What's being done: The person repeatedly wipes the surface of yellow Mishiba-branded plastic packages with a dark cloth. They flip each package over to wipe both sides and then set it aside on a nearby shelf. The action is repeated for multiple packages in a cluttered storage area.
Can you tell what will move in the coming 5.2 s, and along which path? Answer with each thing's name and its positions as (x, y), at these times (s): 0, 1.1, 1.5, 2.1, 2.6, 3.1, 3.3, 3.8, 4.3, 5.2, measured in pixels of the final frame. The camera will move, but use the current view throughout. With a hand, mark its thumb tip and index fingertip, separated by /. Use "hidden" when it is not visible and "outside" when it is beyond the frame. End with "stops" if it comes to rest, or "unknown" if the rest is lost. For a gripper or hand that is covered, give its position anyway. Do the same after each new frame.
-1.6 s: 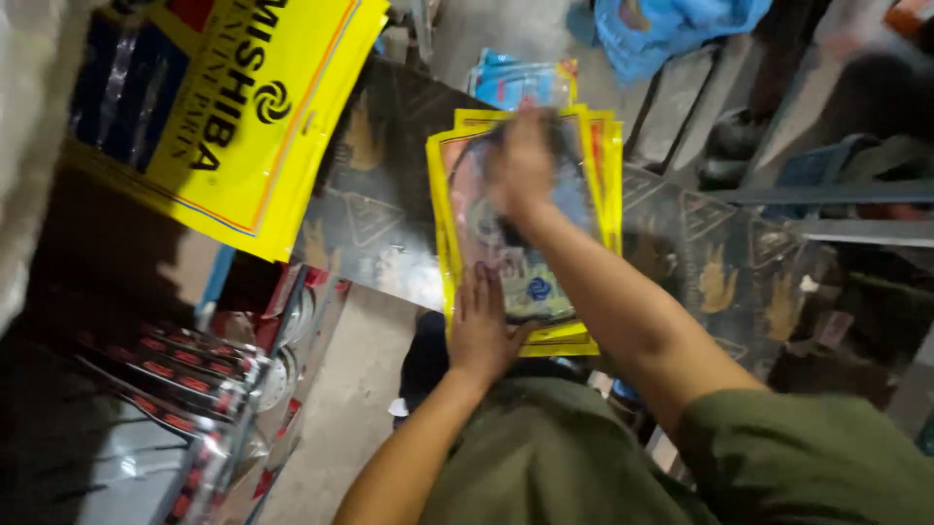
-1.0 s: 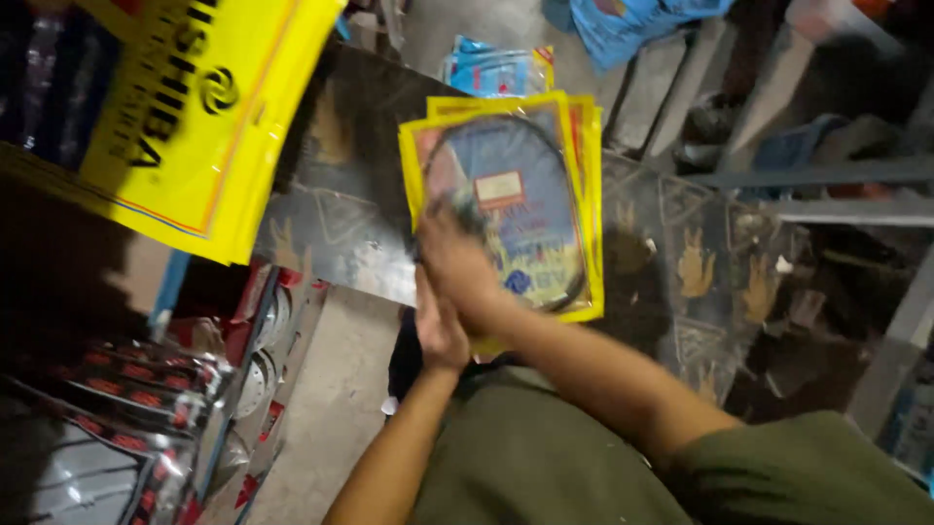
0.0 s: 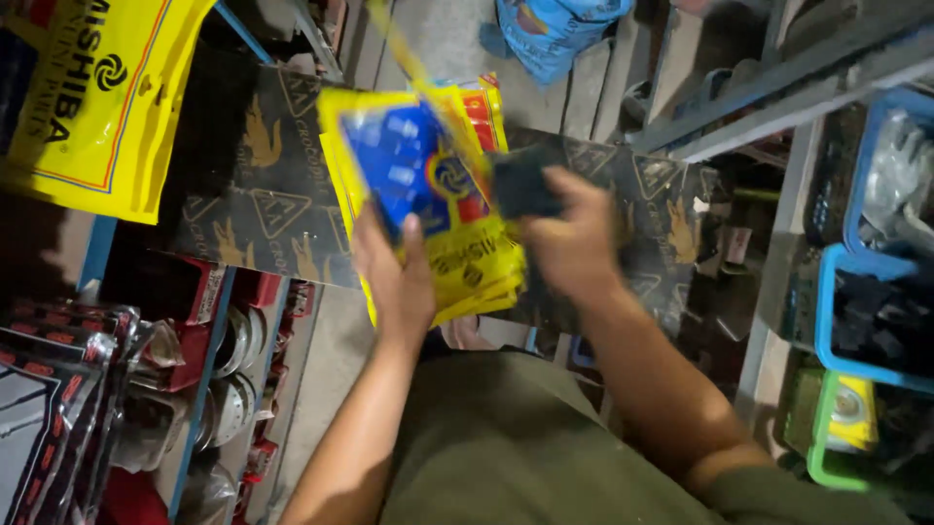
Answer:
dark cloth: (525, 181) (311, 114) (384, 186) (440, 291) (385, 291) (271, 291) (271, 291) (271, 291) (410, 204) (337, 29)
yellow Mishiba cable package: (438, 117) (421, 169) (421, 183) (431, 200) (323, 215) (60, 102) (79, 97) (154, 108) (35, 86) (35, 86)
yellow Mishiba cable package: (420, 204) (420, 204) (420, 204) (420, 204) (420, 204) (420, 204) (420, 204) (420, 204) (380, 182) (409, 200)
left hand: (414, 206)/(370, 193) (450, 255)/(398, 225) (396, 249)/(382, 230) (404, 258)/(380, 261) (293, 349)/(280, 338) (105, 248)/(117, 247) (115, 220)/(156, 223) (137, 201)/(189, 218) (375, 235)/(333, 210) (390, 236)/(354, 227)
right hand: (524, 235)/(512, 189) (333, 168)/(339, 167) (397, 195)/(401, 177) (439, 318)/(431, 298) (478, 248)/(471, 259) (213, 59)/(239, 71) (202, 29)/(214, 34) (238, 34)/(241, 34) (442, 264)/(452, 229) (426, 94)/(437, 72)

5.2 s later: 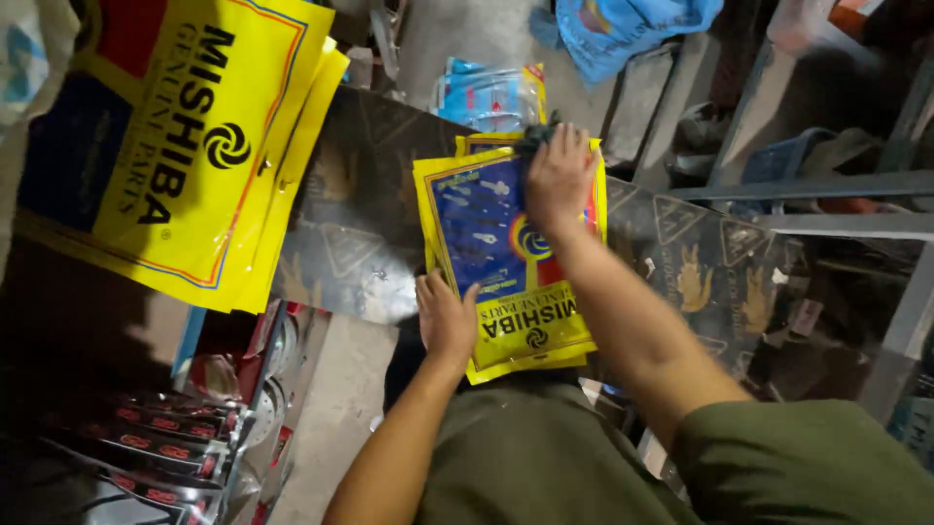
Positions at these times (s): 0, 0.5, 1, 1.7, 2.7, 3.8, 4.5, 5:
dark cloth: (537, 143) (552, 285) (632, 398) outside (519, 202) outside (495, 334) (497, 183)
yellow Mishiba cable package: (505, 255) (520, 264) (521, 298) (602, 356) (518, 260) (589, 405) (515, 277) (506, 275)
left hand: (480, 290)/(443, 276) (462, 278)/(437, 276) (459, 290)/(422, 282) (596, 324)/(584, 291) (516, 316)/(466, 278) (583, 380)/(577, 370) (527, 362)/(498, 332) (524, 354)/(482, 312)
right hand: (542, 147)/(557, 124) (520, 267)/(523, 239) (571, 335)/(583, 304) (646, 328)/(650, 320) (504, 162)/(500, 141) (566, 384)/(579, 355) (491, 280)/(497, 249) (516, 199)/(511, 176)

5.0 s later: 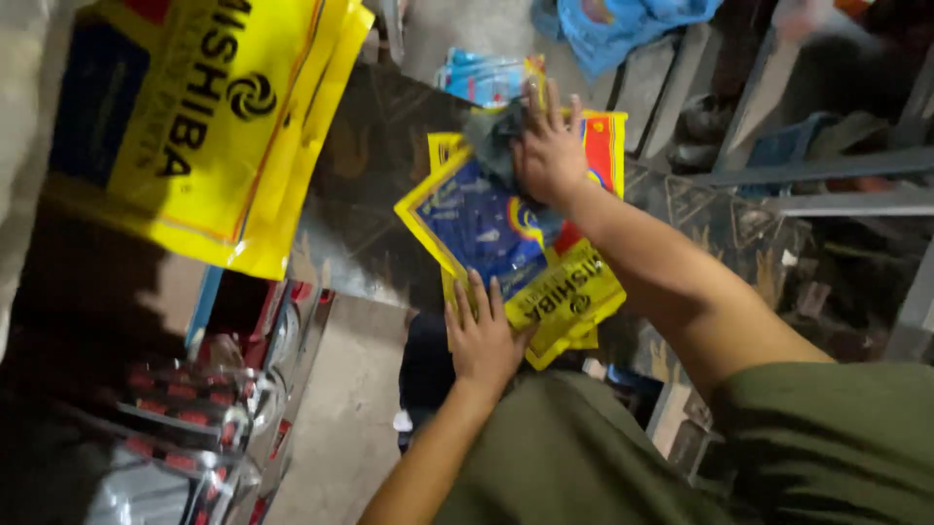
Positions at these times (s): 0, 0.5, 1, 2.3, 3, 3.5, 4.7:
dark cloth: (499, 139) (570, 252) (572, 281) (556, 287) (548, 286) (504, 208) (573, 296)
yellow Mishiba cable package: (511, 241) (473, 215) (516, 236) (561, 248) (520, 198) (532, 221) (546, 213)
left hand: (532, 325)/(487, 284) (465, 278)/(427, 272) (623, 270)/(597, 269) (527, 266)/(511, 267) (528, 287)/(496, 257) (552, 306)/(495, 271) (554, 300)/(525, 299)
right hand: (511, 169)/(505, 146) (587, 271)/(604, 240) (599, 292)/(582, 278) (551, 309)/(578, 274) (552, 293)/(570, 249) (509, 218)/(494, 186) (591, 326)/(592, 295)

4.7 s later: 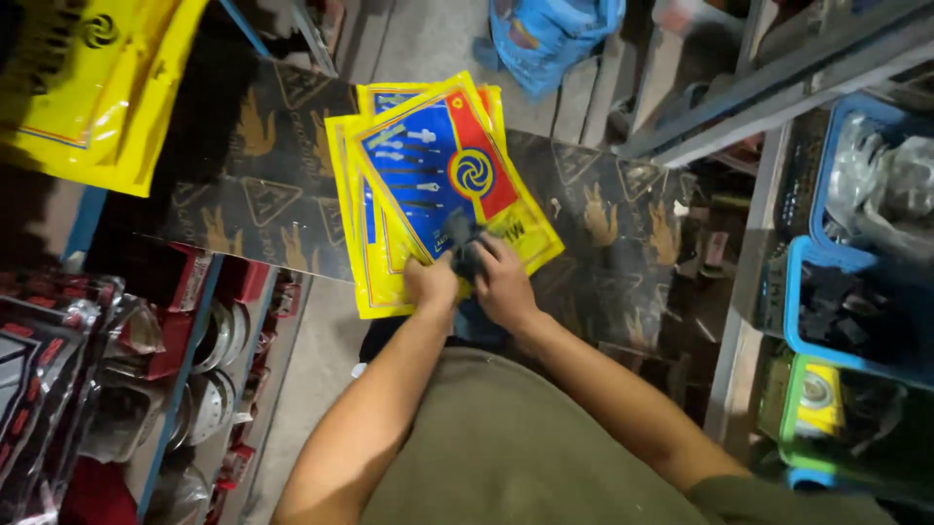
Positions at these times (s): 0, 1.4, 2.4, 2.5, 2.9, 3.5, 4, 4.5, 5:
dark cloth: (461, 244) (356, 211) (336, 132) (300, 143) (293, 74) (350, 24) (306, 144) (399, 210) (403, 251)
yellow Mishiba cable package: (452, 187) (80, 14) outside stops
yellow Mishiba cable package: (401, 105) (401, 105) (392, 132) (395, 135) (384, 123) (387, 137) (376, 129) (389, 144) (383, 149)
left hand: (449, 251)/(428, 256) outside/(3, 106) (350, 219)/(320, 207) (342, 217)/(322, 206) (339, 207)/(335, 204) (349, 223)/(337, 221) (328, 202)/(320, 210) (345, 209)/(339, 216) (352, 203)/(336, 205)
right hand: (481, 271)/(476, 239) outside (390, 239)/(392, 205) (362, 244)/(347, 219) (368, 138)/(362, 107) (400, 98)/(401, 86) (370, 222)/(368, 192) (419, 236)/(422, 209) (420, 239)/(423, 222)

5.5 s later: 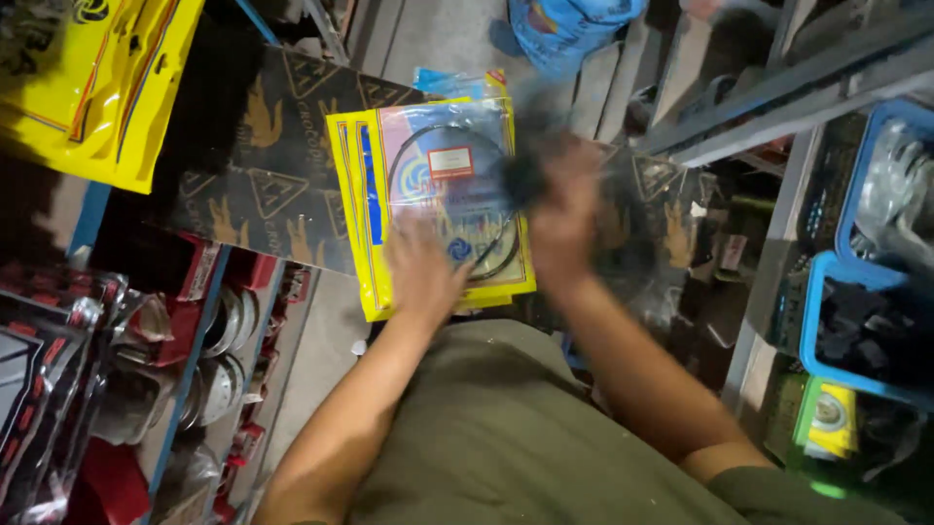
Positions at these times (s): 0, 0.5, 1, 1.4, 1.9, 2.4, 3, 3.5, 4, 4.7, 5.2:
dark cloth: (525, 160) (426, 107) (460, 164) (478, 112) (495, 103) (542, 205) (613, 151) (475, 137) (480, 98) (437, 274) (545, 179)
yellow Mishiba cable package: (455, 197) (462, 179) (464, 177) (469, 178) (462, 178) (471, 169) (473, 142) (466, 177) (462, 167) (465, 173) (493, 143)
left hand: (476, 262)/(432, 220) (459, 277)/(413, 222) (455, 269)/(415, 218) (455, 259)/(418, 211) (457, 263)/(415, 214) (423, 217)/(401, 194) (500, 223)/(492, 197) (472, 262)/(452, 222) (470, 252)/(445, 211) (433, 226)/(423, 231) (479, 236)/(469, 206)
right hand: (536, 197)/(550, 149) (434, 144)/(420, 98) (464, 199)/(468, 158) (476, 151)/(482, 122) (493, 120)/(495, 97) (528, 243)/(531, 218) (594, 183)/(590, 168) (476, 162)/(494, 114) (494, 113)/(504, 84) (445, 286)/(450, 257) (551, 206)/(568, 169)

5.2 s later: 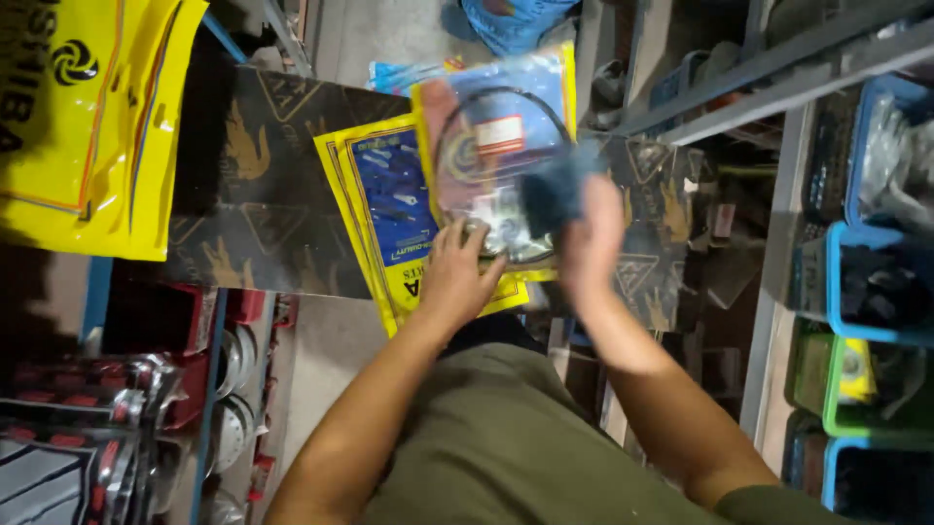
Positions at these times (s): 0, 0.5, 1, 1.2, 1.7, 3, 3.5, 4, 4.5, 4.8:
dark cloth: (558, 190) (448, 101) (450, 180) (505, 230) (478, 258) (452, 260) (462, 281) stops
yellow Mishiba cable package: (499, 160) (501, 158) (504, 156) (501, 190) (449, 145) (499, 196) (490, 202) (376, 219) (41, 154) outside
left hand: (500, 258)/(483, 227) (495, 274)/(483, 239) (457, 207)/(455, 212) (472, 205)/(434, 201) (488, 193)/(476, 184) (421, 199)/(418, 206) (449, 240)/(436, 243) (320, 325)/(315, 307) (124, 306)/(90, 283) (91, 241)/(103, 238)
right hand: (567, 216)/(579, 178) (467, 131)/(463, 96) (479, 177)/(475, 164) (522, 241)/(515, 215) (493, 290)/(520, 242) (454, 277)/(443, 253) (472, 303)/(465, 282) (539, 198)/(531, 213) (185, 56)/(230, 47) outside

